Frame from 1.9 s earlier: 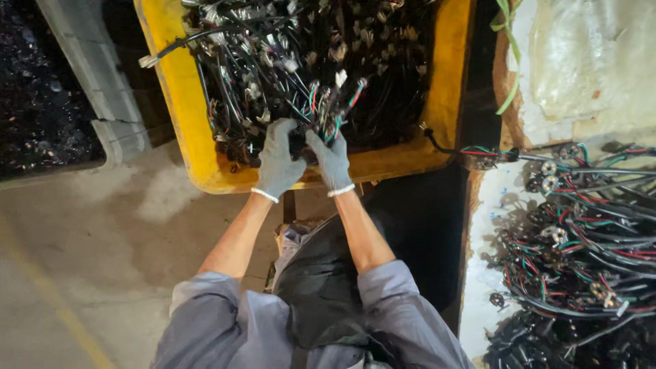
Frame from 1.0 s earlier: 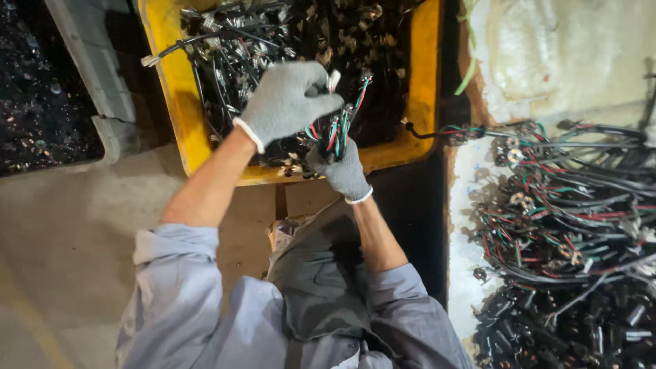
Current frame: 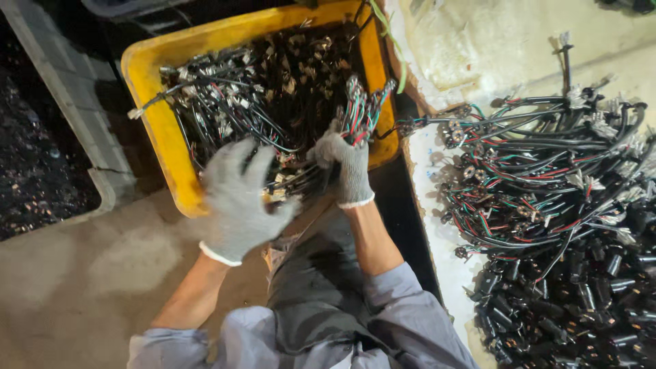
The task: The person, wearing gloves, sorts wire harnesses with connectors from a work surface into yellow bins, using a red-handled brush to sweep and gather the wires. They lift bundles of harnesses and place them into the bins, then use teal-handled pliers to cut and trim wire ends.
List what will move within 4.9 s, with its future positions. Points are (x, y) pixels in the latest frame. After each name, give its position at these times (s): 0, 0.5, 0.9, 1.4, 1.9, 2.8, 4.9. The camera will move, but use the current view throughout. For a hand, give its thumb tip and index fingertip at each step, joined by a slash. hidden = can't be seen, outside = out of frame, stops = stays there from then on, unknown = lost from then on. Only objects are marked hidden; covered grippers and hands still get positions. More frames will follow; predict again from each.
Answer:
bundle of wire harnesses with round terminals: (343, 146) (380, 173) (474, 239) (505, 270) (482, 254) (483, 295) (474, 265)
light green string: (394, 43) (394, 43) (394, 43) (361, 27) (318, 36) (245, 51) (245, 51)
left hand: (291, 200)/(272, 163) (362, 197)/(370, 162) (340, 129)/(337, 108) (330, 33)/(332, 33) (339, 246)/(351, 243) (336, 176)/(340, 166) outside
right hand: (328, 134)/(332, 132) (347, 171)/(361, 154) (426, 236)/(434, 226) (491, 291)/(484, 273) (493, 263)/(482, 258) (463, 291)/(463, 279) (434, 265)/(446, 238)

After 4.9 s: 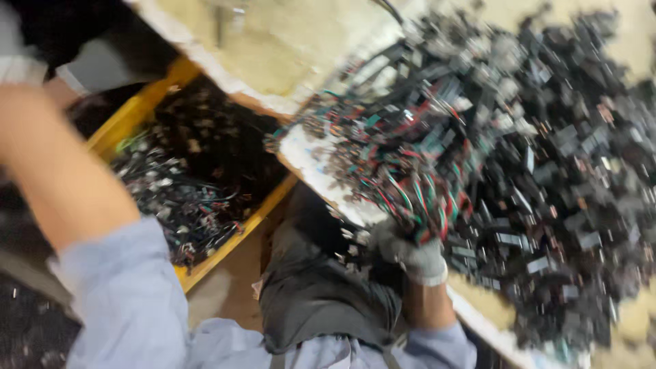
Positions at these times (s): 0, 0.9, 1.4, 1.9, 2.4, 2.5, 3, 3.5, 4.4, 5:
bundle of wire harnesses with round terminals: (415, 220) (414, 235) (412, 234) (410, 236) (407, 273) (425, 270) (459, 253) (446, 243) (460, 244) (462, 228)
red-handled brush: hidden (275, 170) (329, 220) (299, 175) (307, 217) (312, 259) (291, 247) (332, 265) (303, 269) (309, 278)
left hand: outside (229, 180)/(237, 179) (264, 232)/(273, 224) (239, 187)/(242, 177) (221, 226)/(230, 212) (226, 258)/(232, 249) (219, 283)/(231, 268) (264, 283)/(292, 269) (224, 304)/(245, 280) (221, 297)/(234, 280)
right hand: (379, 240)/(383, 208) (418, 249)/(395, 216) (404, 250)/(386, 230) (398, 261)/(380, 222) (387, 302)/(402, 281) (396, 280)/(414, 249) (434, 220)/(439, 222) (425, 222)/(424, 203) (436, 218)/(435, 208) (445, 203)/(443, 196)

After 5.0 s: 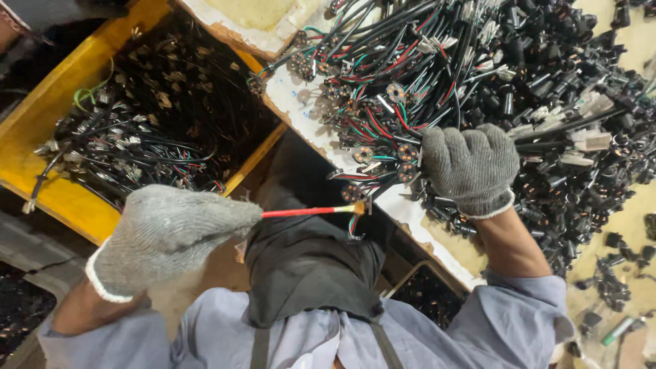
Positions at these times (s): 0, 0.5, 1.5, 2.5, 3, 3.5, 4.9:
bundle of wire harnesses with round terminals: (451, 157) (460, 149) (464, 161) (381, 16) (353, 11) hidden hidden
red-handled brush: (302, 211) (274, 217) (293, 138) (28, 25) hidden hidden hidden
left hand: (211, 231)/(225, 213) (203, 255)/(222, 232) (236, 167)/(249, 152) outside unknown
right hand: (432, 140)/(431, 131) (437, 133)/(440, 130) (434, 143)/(442, 143) (356, 60)/outside (392, 132)/(402, 79) (279, 180)/(277, 153) (257, 115)/(260, 111)

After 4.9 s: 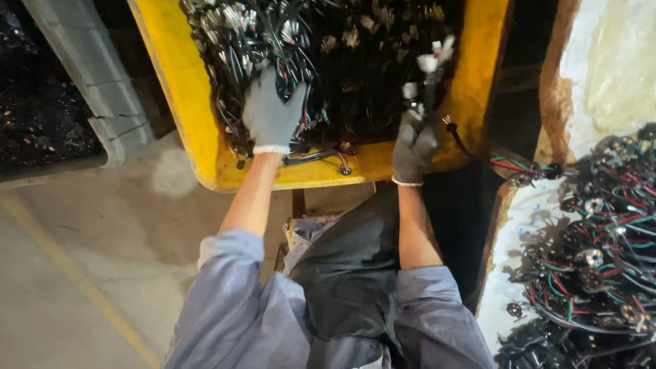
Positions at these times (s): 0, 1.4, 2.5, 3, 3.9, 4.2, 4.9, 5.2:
small bunch of black harnesses with white connectors: (422, 97) (413, 107) (394, 116) (396, 119) (403, 133) (408, 126) (413, 139) (398, 145)
left hand: (299, 88)/(272, 73) (266, 106)/(267, 101) (304, 91)/(292, 89) (292, 109)/(290, 97) (276, 146)/(272, 138) (289, 126)/(272, 99) (223, 102)/(226, 112) (186, 87)/(189, 93)
right hand: (411, 113)/(414, 108) (395, 118)/(388, 118) (377, 121)/(370, 120) (384, 121)/(372, 119) (373, 139)/(375, 136) (374, 140)/(375, 133) (379, 155)/(380, 149) (361, 161)/(361, 152)

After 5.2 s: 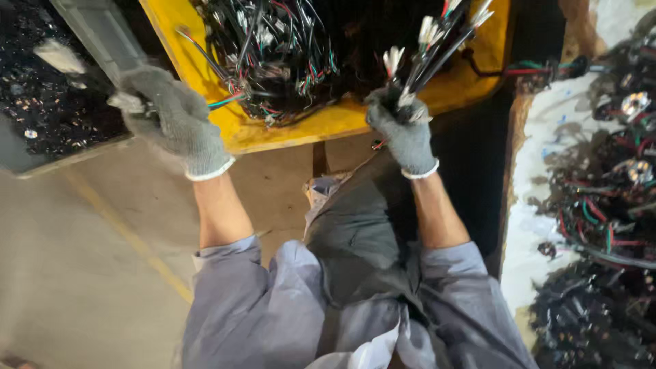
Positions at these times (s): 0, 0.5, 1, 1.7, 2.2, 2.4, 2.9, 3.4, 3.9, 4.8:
small bunch of black harnesses with white connectors: (410, 84) (350, 76) (440, 93) (448, 129) (447, 121) (439, 132) (446, 106) (368, 107) (388, 29) (352, 36)
left hand: (191, 49)/(194, 56) (328, 62)/(303, 25) (279, 114)/(277, 82) (310, 113)/(291, 99) (320, 111)/(298, 112) (295, 117)/(285, 110) (279, 99)/(271, 84) (255, 95)/(249, 96) (357, 40)/(342, 12) (265, 64)/(237, 60)
right hand: (372, 107)/(371, 97) (329, 94)/(333, 78) (432, 89)/(424, 83) (434, 131)/(427, 126) (421, 137)/(420, 125) (417, 139)/(417, 127) (416, 113)/(421, 110) (369, 152)/(371, 143) (372, 37)/(383, 25) (333, 49)/(341, 36)

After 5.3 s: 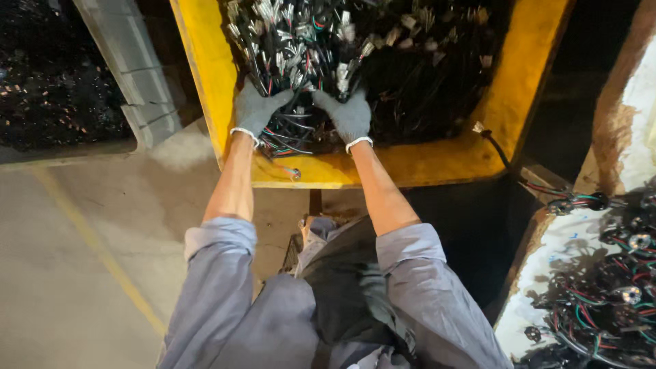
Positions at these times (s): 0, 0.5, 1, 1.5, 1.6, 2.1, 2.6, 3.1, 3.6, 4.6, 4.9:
large bundle of black harnesses with white connectors: (297, 72) (314, 75) (309, 80) (335, 104) (330, 93) (312, 95) (311, 84) (307, 99) stops
left hand: (292, 92)/(259, 70) (310, 106)/(279, 73) (287, 82)/(251, 66) (305, 80)/(292, 79) (299, 60)/(286, 64) (269, 94)/(256, 72) (292, 150)/(303, 111) (287, 140)/(281, 137) (239, 91)/(224, 75) (347, 162)/(326, 142) (341, 164)/(324, 155)
right hand: (316, 94)/(350, 88) (325, 110)/(326, 93) (321, 114)/(347, 87) (371, 90)/(355, 80) (368, 77)/(353, 72) (341, 110)/(342, 98) (327, 99)/(361, 94) (354, 97)/(369, 92) (355, 96)/(368, 86) (380, 96)/(392, 91) (406, 89)/(404, 90)

